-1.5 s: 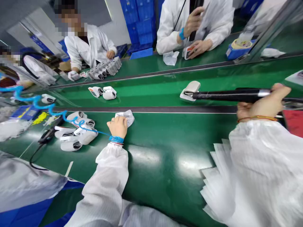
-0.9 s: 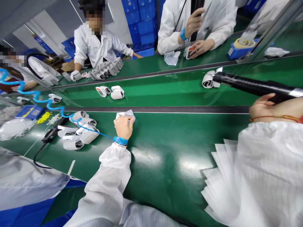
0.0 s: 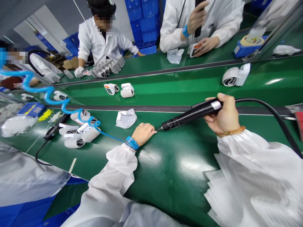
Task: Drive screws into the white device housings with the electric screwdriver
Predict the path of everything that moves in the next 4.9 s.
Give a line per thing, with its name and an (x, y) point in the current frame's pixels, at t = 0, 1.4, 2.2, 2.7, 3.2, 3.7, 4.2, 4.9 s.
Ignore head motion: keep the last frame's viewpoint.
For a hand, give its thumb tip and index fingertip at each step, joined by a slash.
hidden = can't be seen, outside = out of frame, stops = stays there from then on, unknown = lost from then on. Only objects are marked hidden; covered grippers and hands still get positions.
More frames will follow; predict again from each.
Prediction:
black electric screwdriver: (192, 114) (218, 107) (297, 94) (265, 114) (262, 113) (256, 116) (263, 113) (229, 104)
white device with grey cuff: (127, 91) (146, 88) (179, 129) (182, 143) (184, 143) (184, 144) (184, 144) (152, 103)
left hand: (157, 132)/(152, 131) (148, 102)/(144, 83) (172, 138)/(171, 116) (178, 153)/(179, 133) (180, 153)/(181, 133) (182, 154)/(183, 133) (181, 154)/(182, 133) (146, 101)/(147, 102)
right hand: (219, 94)/(210, 100) (227, 91)/(219, 96) outside (256, 101)/(259, 100) (246, 106)/(248, 103) (245, 115)/(238, 109) (237, 111)/(239, 107) (204, 101)/(207, 101)

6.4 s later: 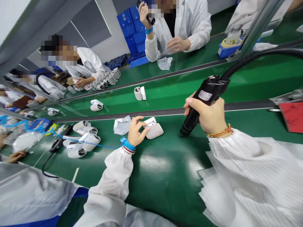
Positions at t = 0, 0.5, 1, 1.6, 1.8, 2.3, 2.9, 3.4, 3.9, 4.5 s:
black electric screwdriver: (203, 103) (202, 101) (202, 102) (202, 104) (208, 112) (200, 120) (205, 119) (235, 115) (241, 112) (231, 111)
white device with grey cuff: (153, 129) (151, 127) (151, 127) (151, 127) (151, 127) (151, 127) (151, 127) (161, 130) (176, 151) (177, 152)
left hand: (147, 126)/(145, 125) (126, 126)/(126, 128) (125, 125)/(124, 127) (157, 142)/(157, 141) (165, 148)/(166, 142) (166, 150)/(165, 143) (165, 149)/(155, 129) (164, 140)/(157, 121) (178, 159)/(176, 138) (179, 160)/(177, 139)
right hand: (185, 98)/(188, 103) (186, 99)/(189, 102) (186, 99)/(189, 102) (187, 101)/(189, 104) (192, 109)/(191, 108) (185, 120)/(184, 115) (187, 119)/(189, 113) (221, 99)/(228, 100) (205, 115)/(210, 114) (201, 117)/(201, 121)

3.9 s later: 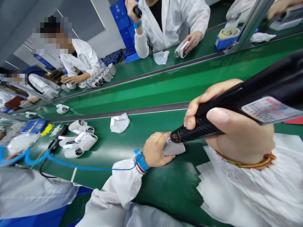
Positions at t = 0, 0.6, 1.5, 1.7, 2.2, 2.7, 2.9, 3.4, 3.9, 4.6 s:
black electric screwdriver: (239, 104) (228, 103) (228, 102) (218, 107) (190, 105) (190, 102) (192, 103) (190, 101) (191, 101) (194, 99)
white device with grey cuff: (174, 147) (175, 148) (174, 148) (170, 143) (158, 130) stops
left hand: (176, 155)/(173, 134) (176, 155)/(174, 135) (178, 156)/(175, 135) (173, 153)/(170, 130) (164, 140)/(159, 119) stops
right hand: (200, 109)/(206, 108) (196, 111)/(196, 116) (194, 114)/(194, 111) (198, 108)/(199, 101) (173, 110)/(177, 104) (178, 105)/(181, 99) (179, 105)/(181, 99) (182, 101)/(185, 95) (185, 98)/(187, 94) (185, 98)/(186, 95)

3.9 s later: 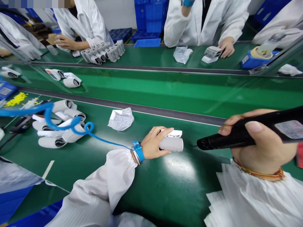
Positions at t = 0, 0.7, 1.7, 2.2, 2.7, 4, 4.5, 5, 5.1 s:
black electric screwdriver: (253, 131) (263, 130) (264, 130) (264, 130) (265, 129) (271, 132) (272, 130) (268, 128) (270, 127)
white device with grey cuff: (172, 141) (173, 144) (174, 144) (175, 144) (176, 143) (177, 145) (191, 124) (223, 76) (223, 76)
left hand: (170, 153)/(173, 129) (171, 153)/(173, 128) (170, 153)/(173, 127) (171, 153)/(173, 127) (171, 153)/(173, 127) (170, 153)/(172, 128) (172, 127)/(159, 106) unknown

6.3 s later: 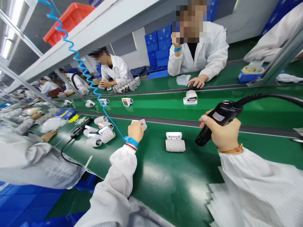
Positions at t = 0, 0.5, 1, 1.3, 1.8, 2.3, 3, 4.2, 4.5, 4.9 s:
black electric screwdriver: (217, 121) (219, 120) (229, 122) (209, 135) (211, 138) (232, 136) (238, 128) (222, 128) (222, 128) (226, 129)
white device with grey cuff: (175, 142) (175, 142) (175, 142) (175, 142) (175, 142) (183, 144) (191, 160) (192, 162) (192, 161) (183, 148)
left hand: (147, 127)/(145, 125) (141, 127)/(140, 128) (178, 156)/(177, 157) (181, 161)/(176, 160) (183, 166)/(179, 159) (184, 158)/(181, 132) (196, 173)/(192, 148) (195, 173)/(194, 148) (195, 173)/(194, 148) (186, 161)/(183, 138)
right hand: (201, 115)/(206, 116) (202, 115)/(206, 117) (217, 116)/(221, 114) (213, 133)/(210, 127) (204, 138)/(201, 129) (252, 133)/(243, 121) (227, 129)/(226, 120) (215, 129)/(215, 123) (215, 130)/(216, 122) (225, 127)/(227, 119)

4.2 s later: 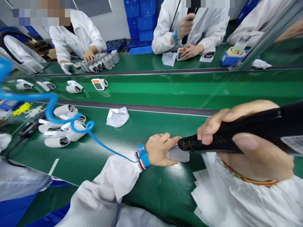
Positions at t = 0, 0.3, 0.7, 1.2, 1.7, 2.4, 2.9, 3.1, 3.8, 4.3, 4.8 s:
black electric screwdriver: (246, 132) (246, 132) (256, 134) (214, 111) stops
white device with grey cuff: (178, 153) (178, 152) (169, 139) (164, 131) stops
left hand: (181, 163)/(180, 138) (180, 163)/(180, 138) (171, 151)/(169, 127) (165, 144)/(160, 118) stops
right hand: (235, 134)/(230, 120) (236, 135)/(231, 119) (262, 134)/(255, 116) (193, 106)/(197, 106) (196, 105)/(200, 105) stops

